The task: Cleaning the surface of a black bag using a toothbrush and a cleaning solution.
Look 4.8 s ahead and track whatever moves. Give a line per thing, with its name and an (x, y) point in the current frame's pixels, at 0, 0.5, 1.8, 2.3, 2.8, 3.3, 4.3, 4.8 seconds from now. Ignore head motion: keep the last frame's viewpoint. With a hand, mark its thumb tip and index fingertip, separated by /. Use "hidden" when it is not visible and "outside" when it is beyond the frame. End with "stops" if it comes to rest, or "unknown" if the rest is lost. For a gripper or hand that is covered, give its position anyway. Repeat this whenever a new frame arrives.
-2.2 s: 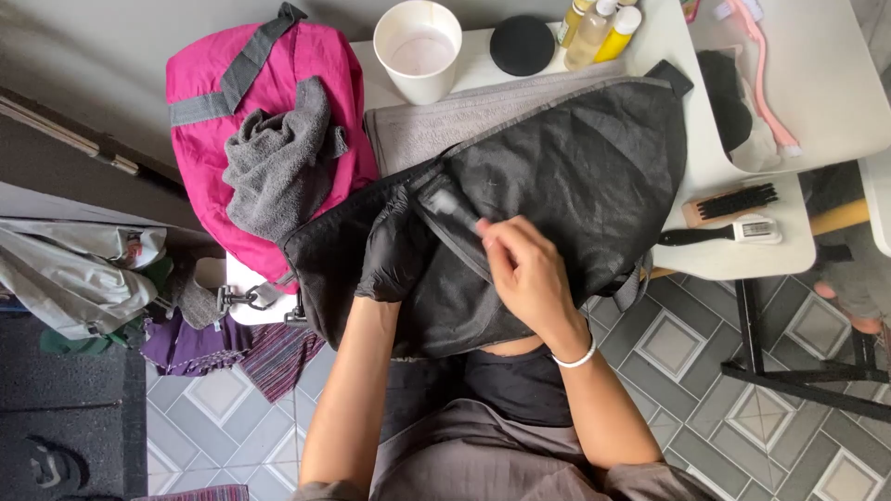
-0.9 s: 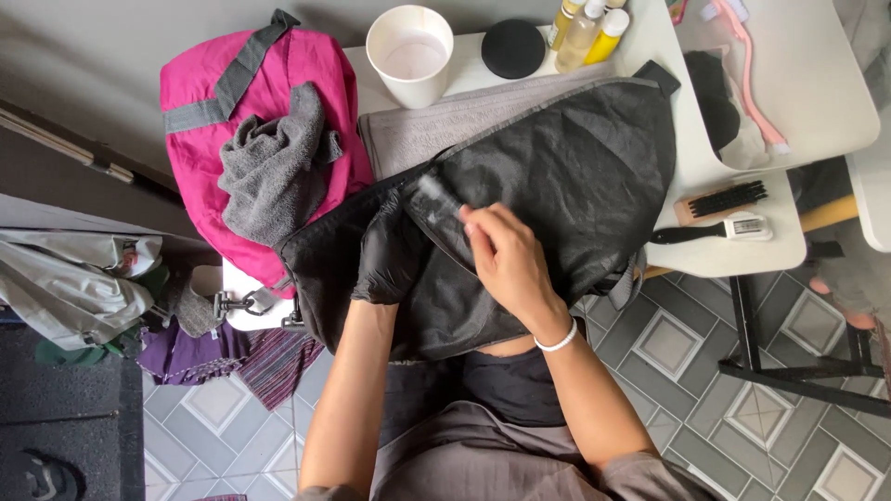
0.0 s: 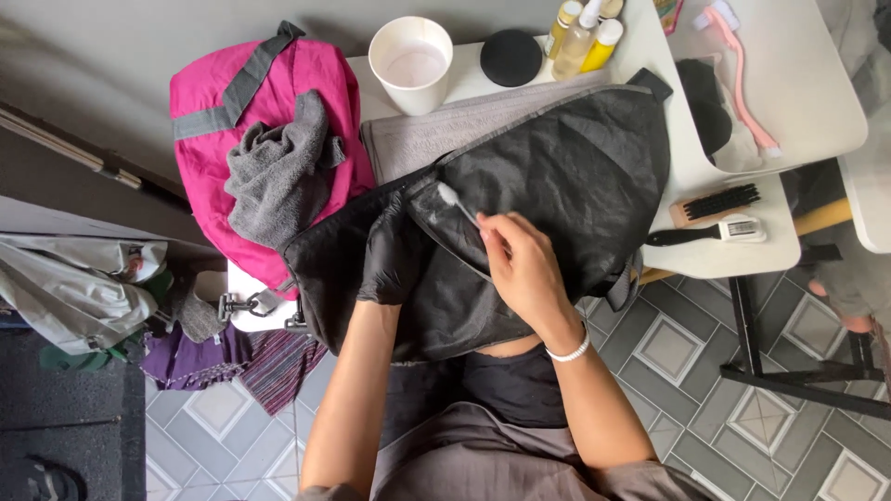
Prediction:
white toothbrush: (471, 216) (487, 242) (483, 248) (484, 272) (504, 260) (494, 271) (507, 291) (502, 254)
left hand: (422, 177)/(431, 171) (442, 216)/(436, 211) (416, 205)/(428, 201) stops
right hand: (484, 232)/(475, 228) (501, 269)/(492, 249) (496, 265)/(491, 275) (499, 280)/(494, 287) (522, 278)/(512, 286) (509, 285)/(502, 288) (527, 307)/(518, 314) (515, 270)/(509, 268)

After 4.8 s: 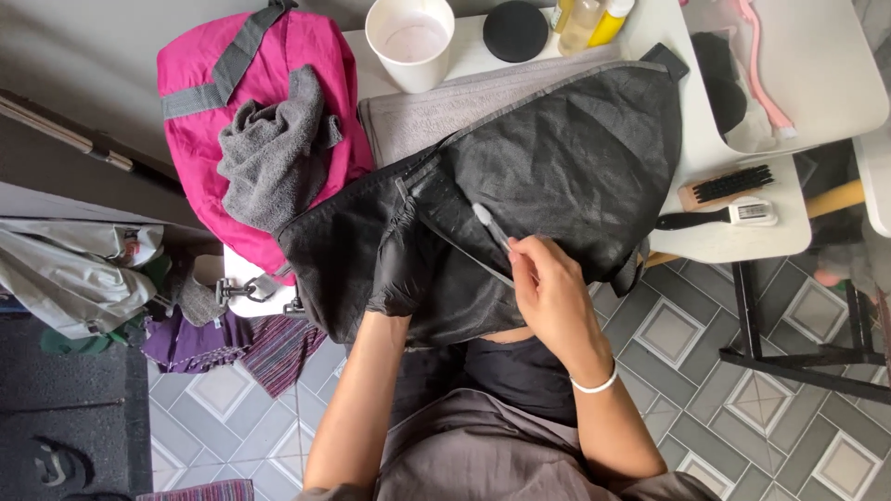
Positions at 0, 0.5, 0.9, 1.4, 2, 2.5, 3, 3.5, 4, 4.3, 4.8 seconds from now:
white toothbrush: (503, 239) (489, 241) (474, 221) (491, 203) (482, 154) (430, 36) (435, 41) (448, 208) (442, 213) (457, 192) (455, 193)
left hand: (417, 189)/(428, 181) (423, 178)/(430, 176) (413, 172)/(425, 185) (405, 178)/(418, 184) (398, 178)/(412, 177) (400, 191)/(417, 176) (400, 191)/(414, 181) (401, 179)/(413, 186) (397, 184)/(410, 193) stops
right hand: (516, 255)/(510, 254) (501, 255)/(499, 254) (487, 239)/(483, 241) (503, 219)/(499, 219) (496, 167)/(492, 168) (442, 38)/(458, 64) (452, 37)/(450, 57) (465, 221)/(453, 210) (460, 227)/(450, 227) (472, 207)/(464, 206) (468, 209)/(462, 209)

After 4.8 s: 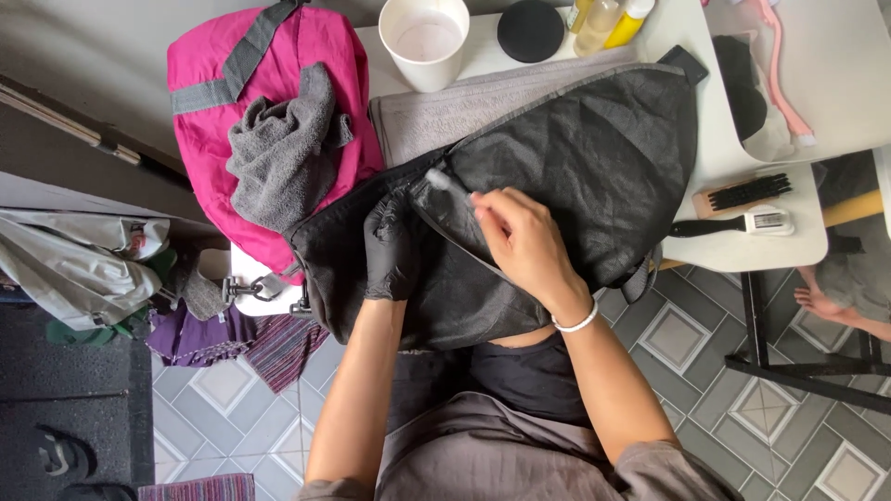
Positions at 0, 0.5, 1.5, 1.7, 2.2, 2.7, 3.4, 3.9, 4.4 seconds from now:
white toothbrush: (466, 195) (454, 221) (467, 238) (467, 230) (477, 252) (484, 266) (497, 237) (511, 234) (455, 260)
crumpled dark gray cloth: (285, 147) (285, 147) (285, 147) (285, 147) (285, 147) (285, 147) (285, 147) (285, 147) (288, 125)
left hand: (405, 184)/(419, 188) (405, 192)/(414, 191) (405, 187)/(411, 192) (406, 182)/(415, 188) (410, 183)/(418, 187) (412, 181)/(421, 191) (409, 183)/(419, 189) (388, 192)/(359, 159) (216, 124)/(261, 112)
right hand: (480, 212)/(474, 212) (474, 230)/(465, 234) (489, 249)/(482, 248) (484, 243)/(477, 245) (499, 259)/(499, 271) (505, 273)/(505, 281) (518, 246)/(512, 255) (520, 252)/(518, 237) (485, 271)/(465, 252)

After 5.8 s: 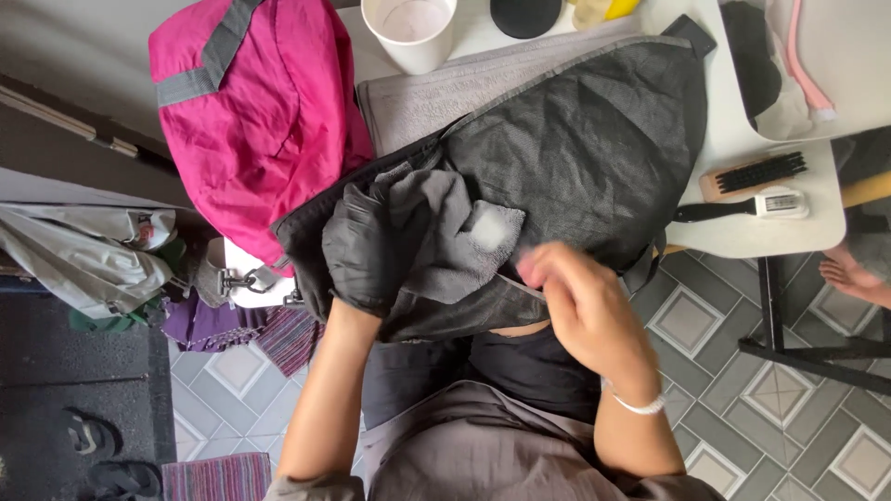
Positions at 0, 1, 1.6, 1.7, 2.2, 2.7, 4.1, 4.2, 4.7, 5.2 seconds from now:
black bag with gray trim: (508, 184) (502, 180) (503, 185) (500, 194) (505, 191) (499, 199) (489, 220) (493, 225) (489, 238) (489, 236)
white toothbrush: (515, 253) (493, 173) (480, 193) (557, 160) (579, 155) (565, 137) (444, 9) (423, 3) (429, 11) (433, 15)
crumpled dark gray cloth: (439, 234) (429, 232) (390, 271) (385, 255) (437, 204) (326, 160) (202, 142) stops
left hand: (425, 208)/(386, 200) (433, 219)/(411, 203) (351, 250)/(348, 233) (353, 240)/(348, 219) (462, 218)/(462, 191) (273, 124)/(253, 131) (364, 328)/(358, 300) (374, 336)/(356, 299) (367, 341)/(357, 296) (369, 378)/(386, 338)
right hand: (541, 277)/(513, 276) (482, 211)/(468, 199) (460, 256)/(494, 223) (509, 211)/(532, 209) (531, 201)/(552, 196) (543, 171)/(550, 181) (466, 31)/(454, 25) (447, 17)/(436, 8) (456, 3)/(447, 28) (451, 10)/(445, 22)

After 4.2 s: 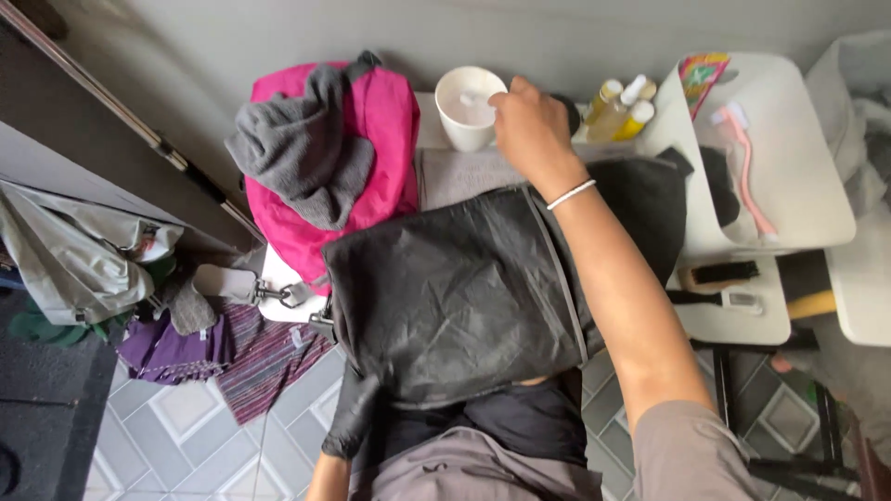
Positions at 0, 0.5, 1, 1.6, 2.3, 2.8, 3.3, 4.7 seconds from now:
white toothbrush: (486, 102) (489, 108) (492, 111) (512, 108) (424, 326) (408, 339) (405, 324) (428, 313)
left hand: (384, 365)/(367, 331) (387, 363)/(375, 324) (375, 405)/(391, 372) (367, 393)/(379, 376) (363, 383)/(371, 371) (396, 403)/(389, 375) (361, 361)/(371, 347) (365, 343)/(375, 346)
right hand: (502, 114)/(493, 107) (511, 106)/(499, 122) (506, 110)/(498, 118) (522, 112)/(520, 121) (450, 311)/(431, 315) (432, 330)/(419, 334) (428, 328)/(422, 335) (448, 316)/(453, 330)

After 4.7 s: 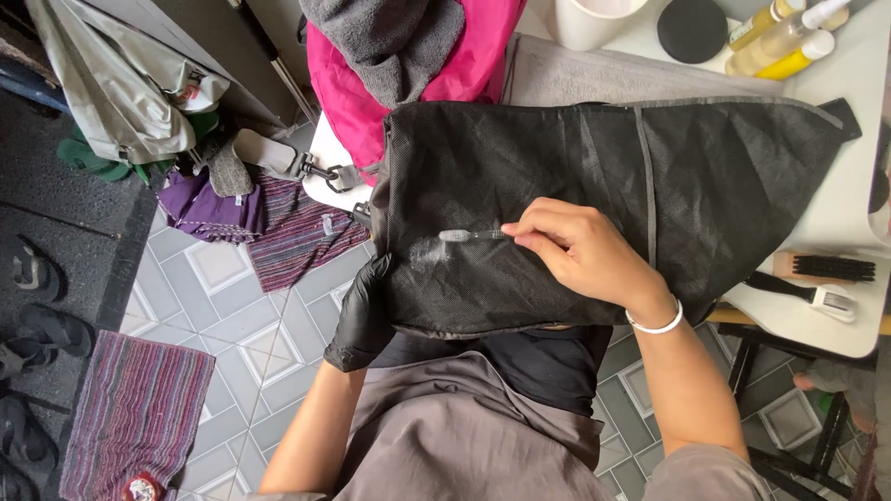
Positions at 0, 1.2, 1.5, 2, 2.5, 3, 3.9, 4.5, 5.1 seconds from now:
white toothbrush: (490, 234) outside outside (652, 8) outside (472, 218) (445, 244) (434, 236) (430, 232)
left hand: (409, 248)/(418, 254) (391, 240)/(410, 215) (388, 238)/(407, 219) (390, 240)/(411, 226) (391, 239)/(411, 227) (397, 228)/(413, 232) (394, 229)/(414, 231) (388, 228)/(409, 230) (381, 217)/(408, 222)
right hand: (513, 242)/(515, 259) outside outside/(653, 27) (670, 5)/(650, 21) (680, 6)/(659, 25) (506, 223)/(487, 218) (470, 226)/(461, 234) (461, 221)/(450, 230) (456, 220)/(445, 226)

